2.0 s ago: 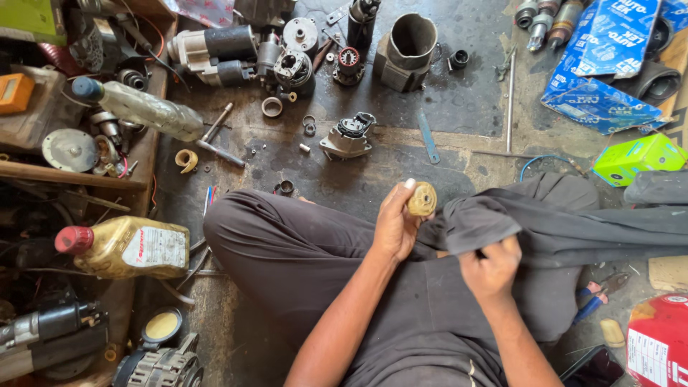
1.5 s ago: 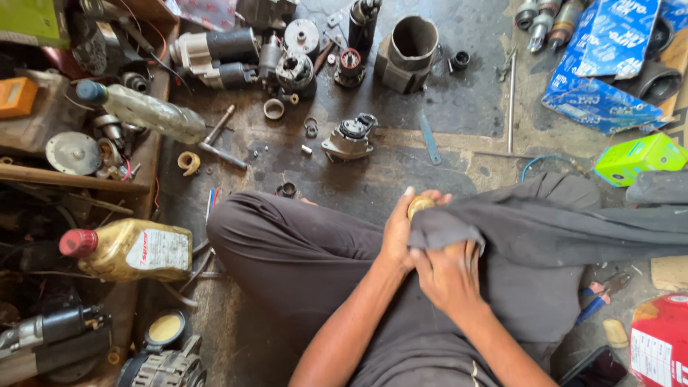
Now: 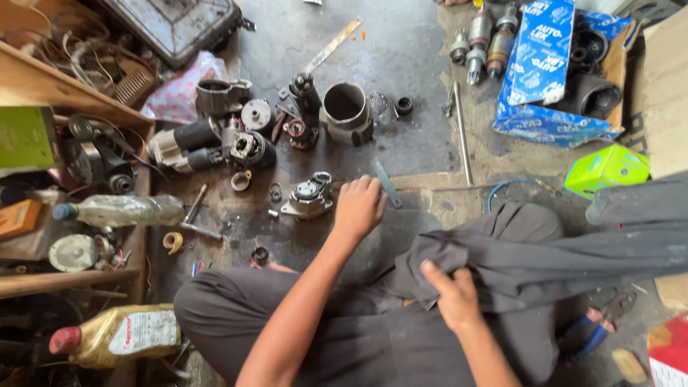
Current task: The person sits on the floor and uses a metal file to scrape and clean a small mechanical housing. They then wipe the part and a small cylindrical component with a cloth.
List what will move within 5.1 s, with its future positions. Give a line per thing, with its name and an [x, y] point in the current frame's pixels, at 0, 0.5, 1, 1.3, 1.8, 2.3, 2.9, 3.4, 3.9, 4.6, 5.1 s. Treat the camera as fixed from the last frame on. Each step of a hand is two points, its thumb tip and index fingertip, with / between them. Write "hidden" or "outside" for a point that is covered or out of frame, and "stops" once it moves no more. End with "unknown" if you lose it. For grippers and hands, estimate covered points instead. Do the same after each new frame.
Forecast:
round tan plastic cap: [358, 234] [355, 224] [353, 214] stops
small black metal cylinder: [403, 106] [398, 154] [391, 226] [402, 287] [416, 336] [403, 345] [417, 343] [408, 364] [407, 366] [395, 266] [375, 260]
long dark grey cloth: [537, 263] [567, 260] [521, 261] [514, 289] [538, 285] [531, 309] [536, 308] [519, 310] [519, 310] [531, 297] [500, 308]
left hand: [384, 197]/[376, 190] [418, 106]/[422, 91] [382, 214]/[399, 219] [413, 309]/[409, 284] [432, 378]/[431, 333] [423, 386]/[399, 341] [407, 356]/[418, 303] [392, 382]/[431, 348] outside/[428, 355] [381, 273]/[404, 252] [372, 263]/[383, 240]
right hand: [426, 263]/[421, 256] [420, 259]/[417, 251] [405, 279]/[409, 267] [401, 316]/[407, 316] [420, 341]/[430, 318] [408, 356]/[411, 349] [416, 353]/[415, 346] outside/[431, 343] outside/[412, 351] [397, 283]/[404, 274] [382, 321]/[385, 294]

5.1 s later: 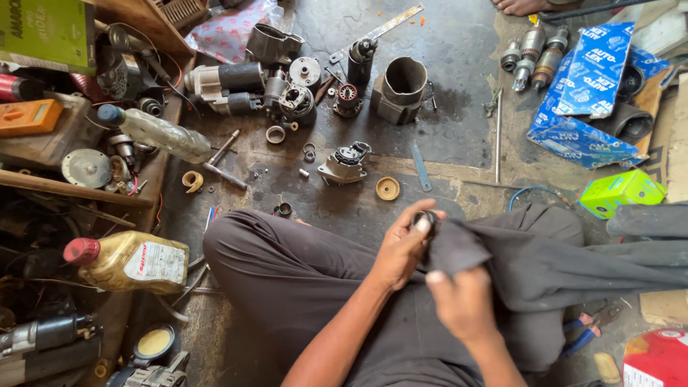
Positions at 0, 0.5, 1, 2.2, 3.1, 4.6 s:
small black metal cylinder: [425, 221] [417, 221] [411, 220] hidden hidden hidden
long dark grey cloth: [554, 267] [548, 266] [539, 268] [565, 263] [551, 269] [530, 261]
left hand: [424, 222]/[434, 204] [422, 215]/[433, 212] [402, 205]/[413, 203] [417, 204]/[418, 201] [409, 199]/[425, 193] [415, 207]/[420, 194]
right hand: [432, 272]/[436, 250] [421, 271]/[434, 254] [405, 282]/[419, 262] [411, 266]/[421, 253] [419, 270]/[429, 259] [417, 256]/[424, 243]

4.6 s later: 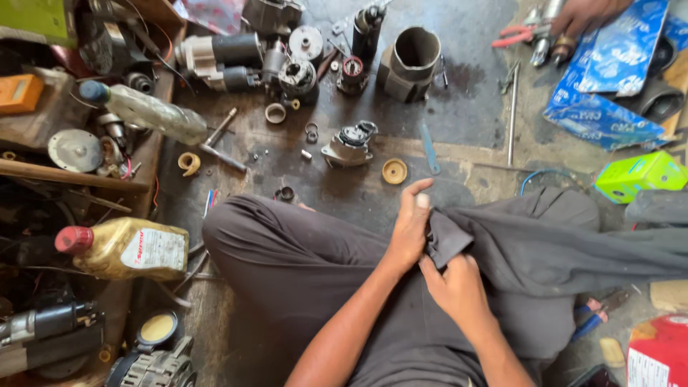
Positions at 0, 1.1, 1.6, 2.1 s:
long dark grey cloth: [548, 256] [538, 249] [539, 259] [536, 250]
left hand: [426, 199]/[430, 184] [421, 204]/[432, 198] [435, 213]/[422, 189] [436, 209]/[437, 200]
right hand: [427, 250]/[434, 236] [413, 261]/[426, 263] [419, 268]/[427, 261] [437, 244]/[441, 240]

